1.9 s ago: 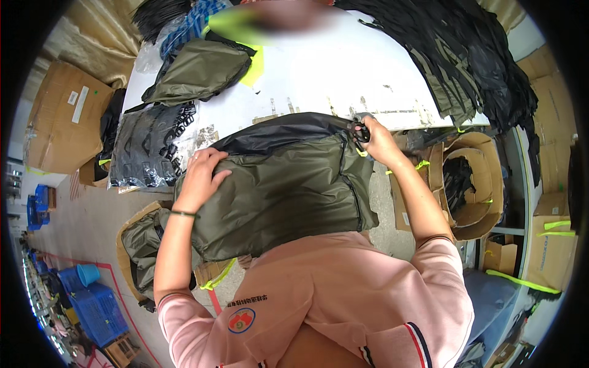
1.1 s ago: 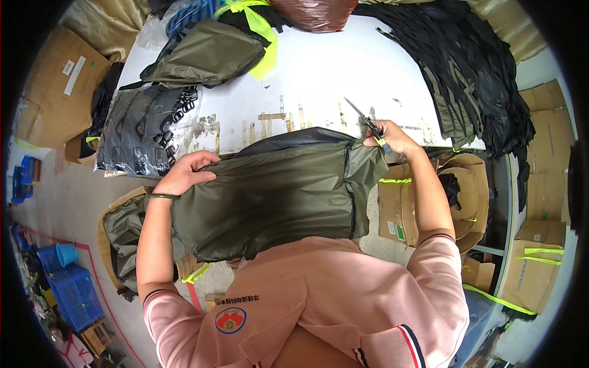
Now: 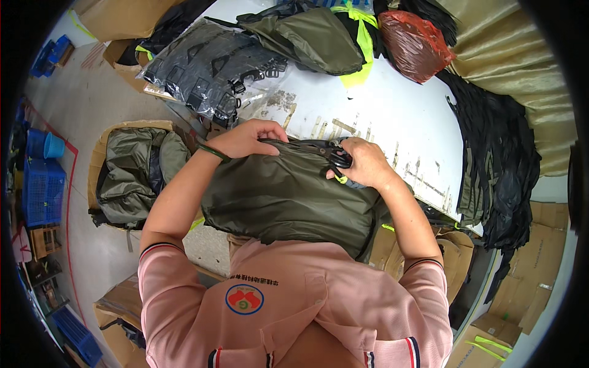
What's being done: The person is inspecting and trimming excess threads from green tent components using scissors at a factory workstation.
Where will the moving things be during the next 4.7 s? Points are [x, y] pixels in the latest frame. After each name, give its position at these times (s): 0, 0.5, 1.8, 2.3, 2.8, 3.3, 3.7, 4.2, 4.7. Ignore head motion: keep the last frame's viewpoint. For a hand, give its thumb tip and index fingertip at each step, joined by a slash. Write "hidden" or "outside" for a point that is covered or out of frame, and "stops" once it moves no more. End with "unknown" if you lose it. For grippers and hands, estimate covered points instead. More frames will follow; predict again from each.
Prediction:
green and black fabric cover: [290, 198] [288, 199] [284, 199] [281, 202] [293, 121] [387, 116] [338, 186] [365, 200] [363, 207]
black scissors: [331, 154] [330, 157] [339, 168] [335, 151] [489, 19] [414, 212] [391, 241] [427, 225] [426, 208]
left hand: [276, 155]/[285, 143] [278, 158]/[284, 144] [264, 158]/[270, 137] [256, 167]/[265, 151] [287, 261]/[281, 244] [138, 97]/[155, 64] [323, 151]/[330, 131] [403, 181]/[408, 176] [400, 194]/[405, 188]
right hand: [332, 170]/[350, 156] [329, 177]/[349, 163] [335, 178]/[348, 171] [321, 176]/[340, 157] [403, 5]/outside unknown

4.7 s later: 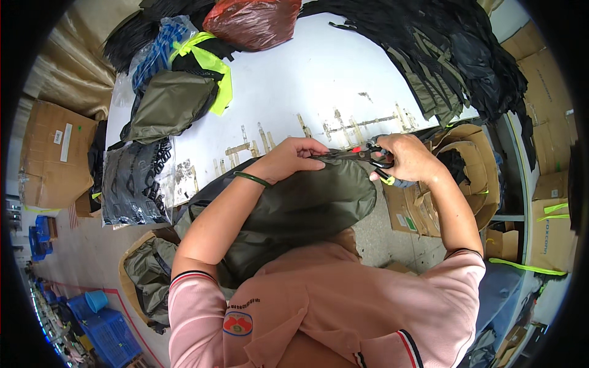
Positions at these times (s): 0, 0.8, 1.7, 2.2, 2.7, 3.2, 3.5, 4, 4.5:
green and black fabric cover: [294, 207] [289, 214] [290, 215] [293, 216] [292, 218] [290, 219] [277, 215] [266, 224] [265, 226]
black scissors: [366, 155] [366, 139] [382, 132] [391, 170] [387, 174] [367, 157] [369, 135] [342, 153] [334, 155]
left hand: [322, 167]/[327, 156] [333, 171]/[337, 161] [344, 180]/[349, 166] [337, 187]/[344, 174] [336, 189]/[343, 176] [340, 185]/[343, 171] [277, 189]/[271, 179] [280, 193]/[277, 190] [279, 195]/[278, 191]
right hand: [374, 179]/[390, 156] [357, 167]/[371, 150] [357, 154]/[366, 142] [392, 190]/[408, 171] [389, 197]/[405, 177] [357, 185]/[364, 163] [353, 163]/[358, 150] [353, 168]/[358, 139] [347, 168]/[351, 144]

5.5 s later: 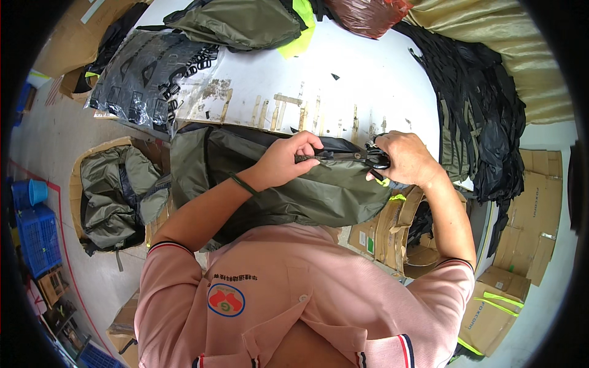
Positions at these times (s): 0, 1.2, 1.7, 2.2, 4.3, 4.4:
green and black fabric cover: [281, 191] [279, 181] [277, 179] [273, 186] hidden hidden
black scissors: [366, 157] [386, 153] [391, 149] [387, 158] [253, 147] [253, 147]
left hand: [315, 165]/[318, 149] [231, 143]/[229, 134] [236, 148]/[226, 134] [226, 183]/[228, 171] unknown
right hand: [371, 177]/[387, 153] [386, 162]/[398, 155] [388, 159]/[402, 154] [385, 168]/[397, 164] [260, 167]/[276, 140] [261, 166]/[277, 140]

